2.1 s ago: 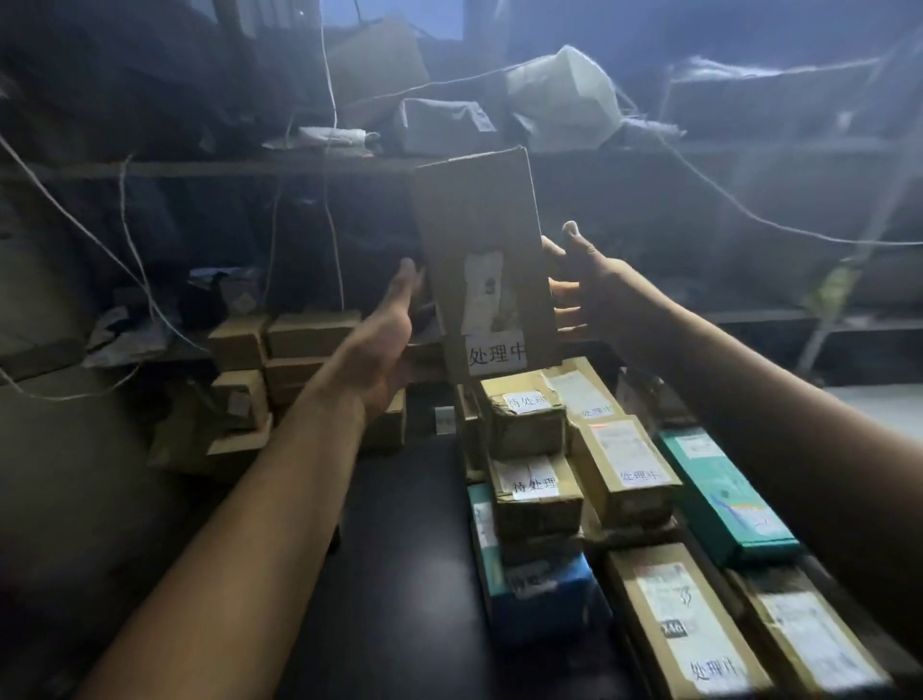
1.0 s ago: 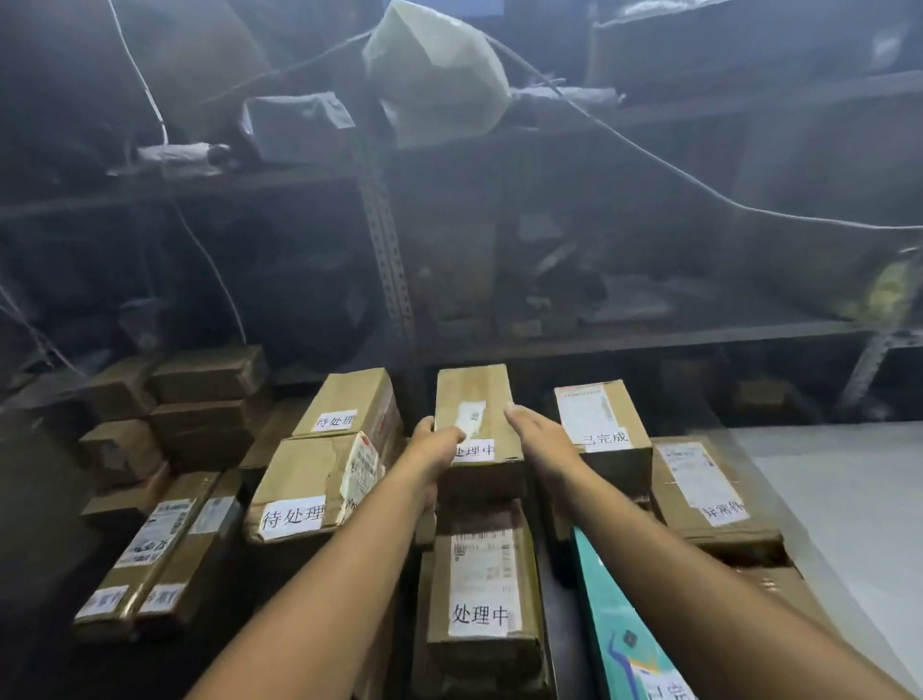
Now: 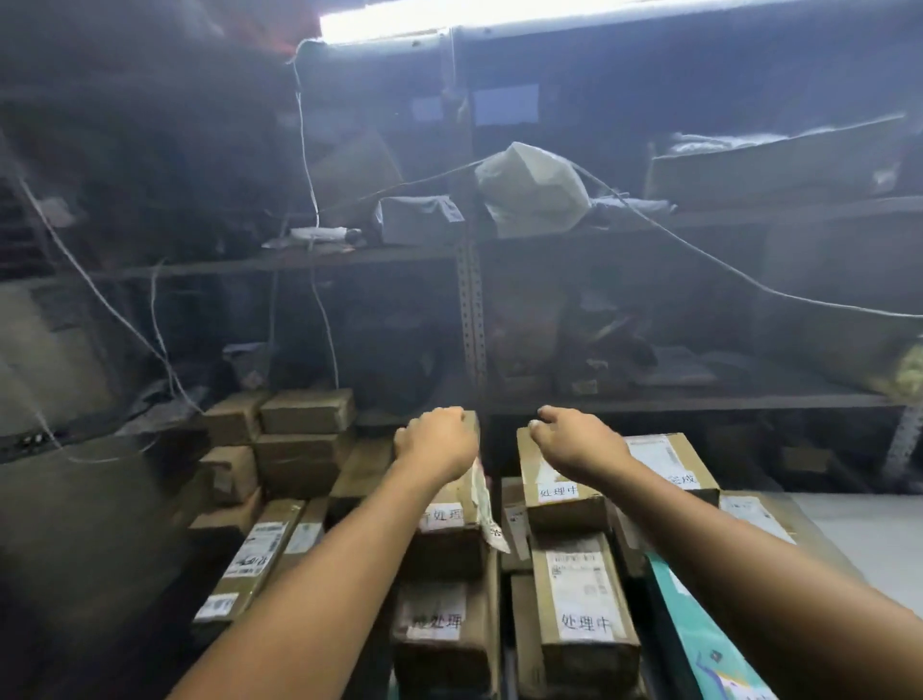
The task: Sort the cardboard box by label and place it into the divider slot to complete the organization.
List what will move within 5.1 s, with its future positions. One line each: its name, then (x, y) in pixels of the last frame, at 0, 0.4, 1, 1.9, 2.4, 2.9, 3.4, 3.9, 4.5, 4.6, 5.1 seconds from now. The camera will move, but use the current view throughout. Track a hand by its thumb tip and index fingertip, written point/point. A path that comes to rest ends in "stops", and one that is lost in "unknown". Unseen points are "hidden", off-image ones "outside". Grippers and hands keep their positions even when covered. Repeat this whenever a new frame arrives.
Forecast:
taped brown box with 异常件 label: (306, 411) (306, 411) (306, 411) (306, 411) (310, 410) (315, 417) (307, 392) (261, 391) (184, 429) (174, 433) (123, 490)
left hand: (460, 427)/(464, 418) (253, 479)/(257, 454) (234, 467)/(233, 456) (272, 404)/(264, 391) (282, 408)/(272, 400) (285, 401)/(280, 401) (263, 379)/(266, 378) (217, 354)/(241, 385) (139, 425)/(157, 412) (122, 428)/(147, 412) (74, 449)/(122, 424)
right hand: (535, 416)/(537, 408) (347, 436)/(358, 454) (311, 423)/(321, 429) (328, 400)/(349, 405) (330, 405)/(341, 406) (340, 407)/(340, 407) (331, 372)/(348, 379) (257, 421)/(242, 369) (179, 388)/(250, 374) (188, 387)/(256, 379) (110, 469)/(128, 448)

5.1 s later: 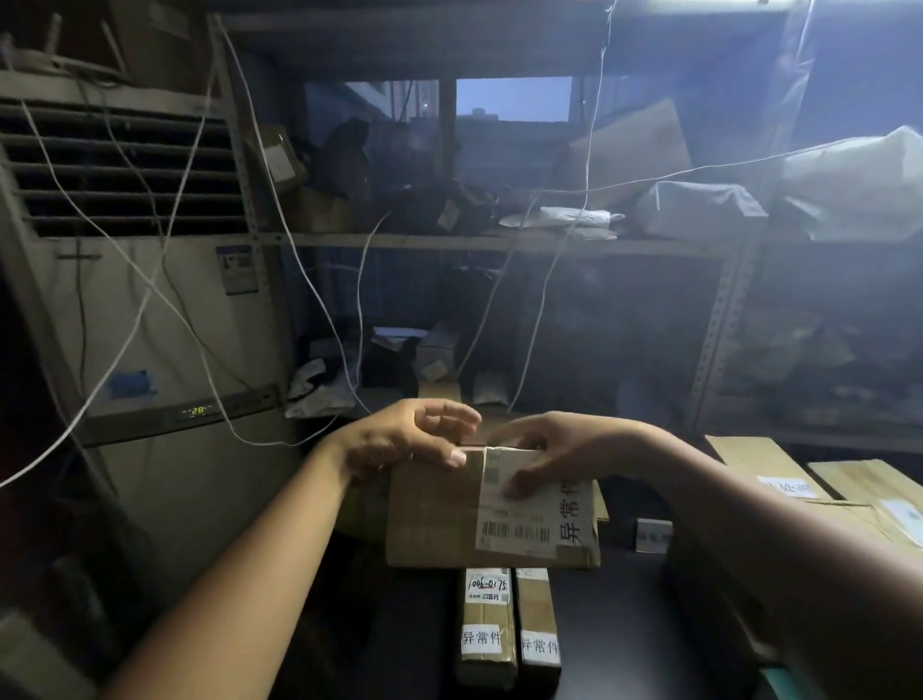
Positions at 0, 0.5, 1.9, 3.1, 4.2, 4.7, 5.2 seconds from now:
taped brown box with 异常件 label: (490, 508) (506, 391) outside outside outside outside hidden
left hand: (465, 455)/(478, 424) (424, 358)/(457, 378) outside outside outside outside (839, 646)/(741, 597)
right hand: (505, 485)/(491, 455) (536, 388)/(523, 384) outside outside outside outside outside/(922, 567)

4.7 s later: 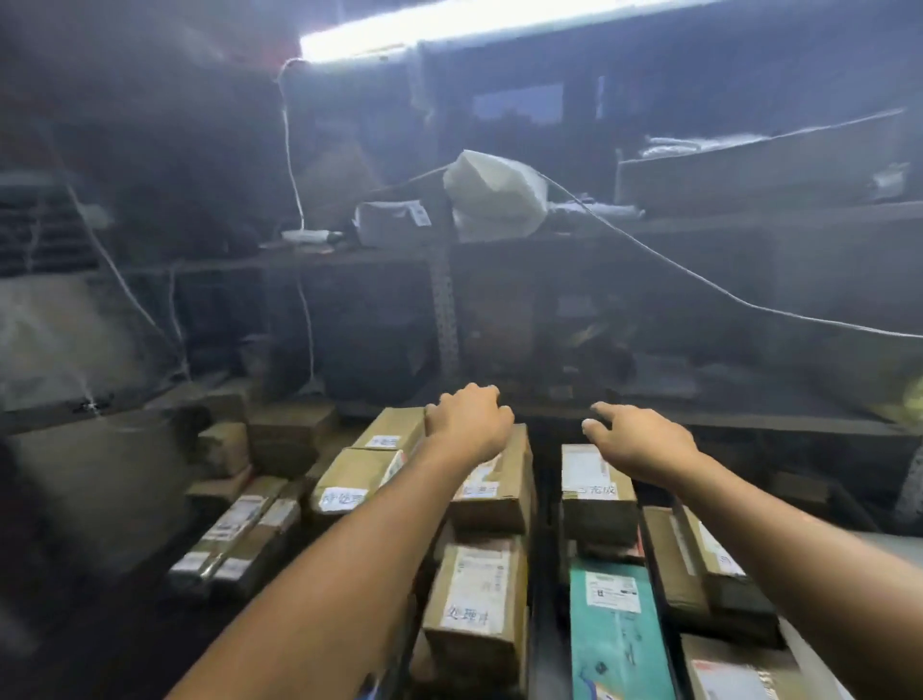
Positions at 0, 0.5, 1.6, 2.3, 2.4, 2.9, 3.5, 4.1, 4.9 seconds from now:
small brown box with 已完成 label: (231, 400) (231, 400) (231, 400) (233, 393) (231, 393) (226, 407) (215, 367) (212, 364) (189, 397)
left hand: (499, 403)/(493, 397) (102, 501)/(107, 483) (171, 419)/(173, 416) (207, 381)/(217, 391) (207, 381)/(220, 392) (204, 391)/(217, 399) (178, 369)/(190, 353) (165, 350)/(189, 353) (165, 421)/(182, 392)
right hand: (586, 415)/(591, 401) (238, 468)/(264, 472) (258, 417)/(272, 429) (227, 390)/(245, 392) (226, 390)/(241, 393) (225, 394)/(228, 401) (225, 362)/(233, 367) (226, 373)/(231, 367) (172, 369)/(179, 365)

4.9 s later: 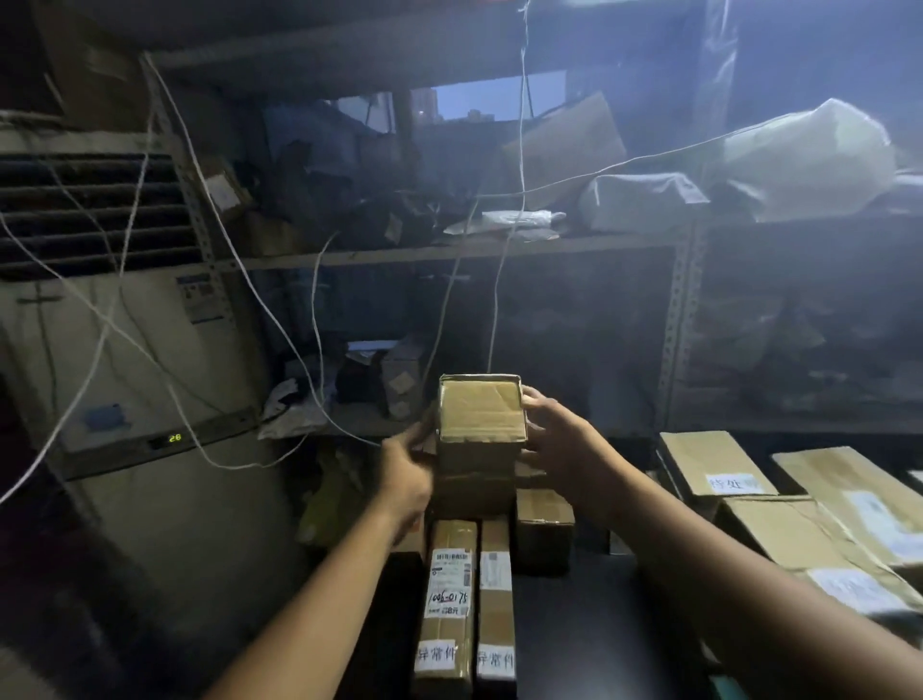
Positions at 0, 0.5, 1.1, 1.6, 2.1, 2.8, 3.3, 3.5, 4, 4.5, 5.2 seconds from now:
small brown box with 已完成 label: (480, 437) (493, 452) (346, 503) (209, 699) (271, 510) (356, 513) (527, 520) (647, 548) outside outside outside
left hand: (434, 472)/(440, 429) (453, 447)/(448, 417) (356, 505)/(355, 447) (276, 555)/(318, 496) (242, 447)/(310, 461) (333, 450)/(388, 469) (476, 459)/(527, 478) (573, 471)/(626, 488) outside outside outside
right hand: (513, 402)/(493, 394) (532, 434)/(520, 415) (422, 482)/(416, 463) (304, 601)/(333, 506) (356, 472)/(360, 445) (453, 465)/(443, 486) (613, 471)/(586, 496) (732, 495)/(680, 510) outside outside outside

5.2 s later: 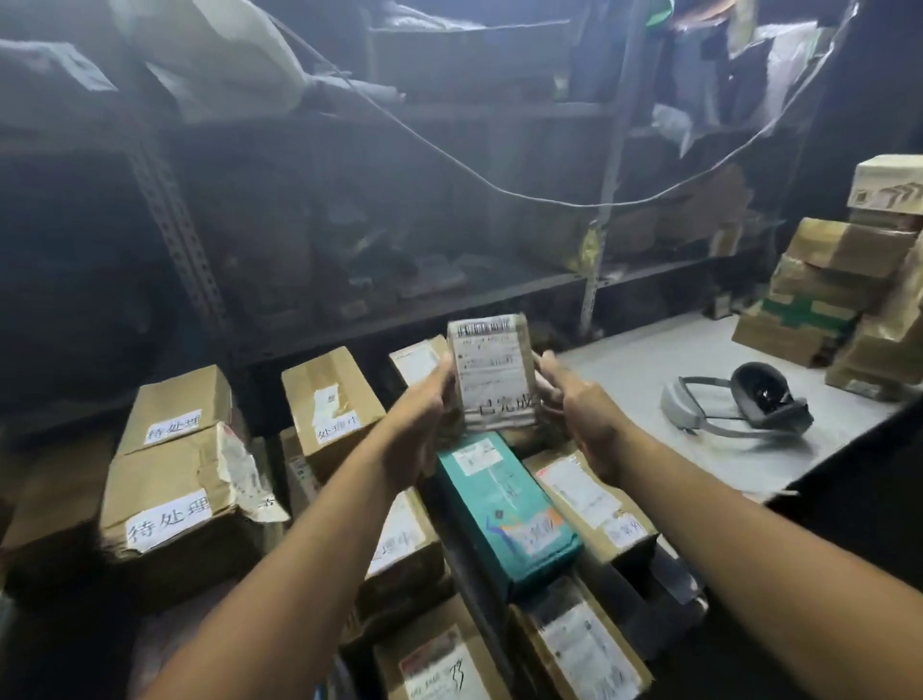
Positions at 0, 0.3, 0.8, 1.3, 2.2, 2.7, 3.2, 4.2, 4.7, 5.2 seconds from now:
small brown box with 已完成 label: (493, 372) (505, 403) (457, 326) (454, 322) (427, 334) stops
left hand: (454, 356)/(493, 374) (466, 384)/(487, 398) (412, 324)/(427, 333) (411, 312)/(391, 321) outside outside outside outside outside outside
right hand: (549, 358)/(515, 374) (531, 382)/(513, 403) (469, 324)/(452, 342) (488, 301)/(482, 328) (137, 347)/(165, 349) outside outside outside outside outside

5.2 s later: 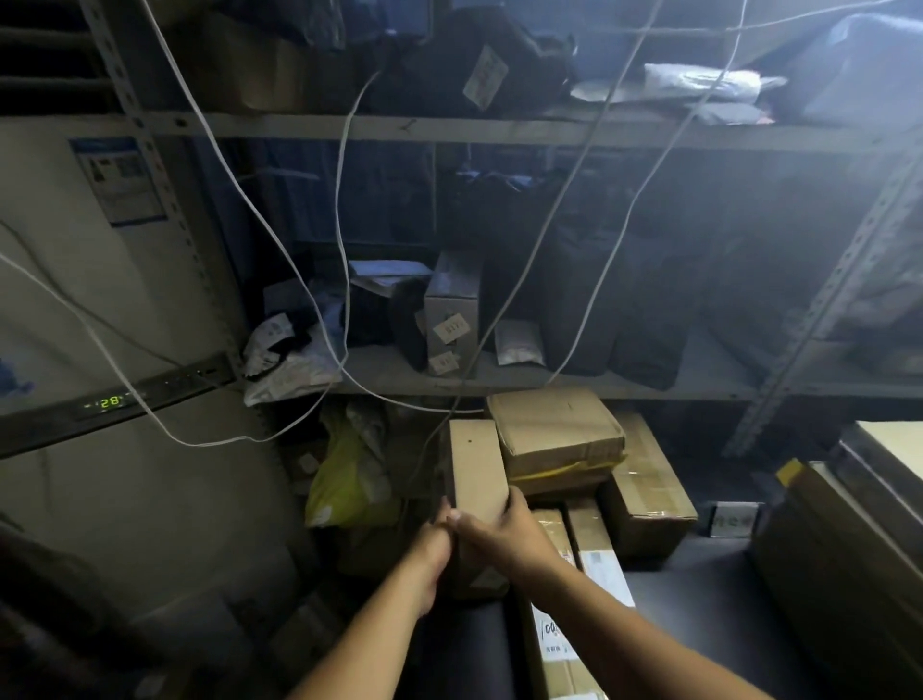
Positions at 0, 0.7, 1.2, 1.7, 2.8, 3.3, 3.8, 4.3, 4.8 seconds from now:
brown box with shipping label and 处理中 label: (477, 491) (468, 500) (457, 474) (500, 484) hidden outside outside outside outside
left hand: (449, 496)/(472, 516) (418, 494)/(447, 500) (409, 451)/(433, 455) (425, 440)/(462, 465) unknown
right hand: (445, 515)/(484, 498) (491, 504)/(490, 513) (498, 471)/(484, 481) (545, 445)/(523, 454) unknown

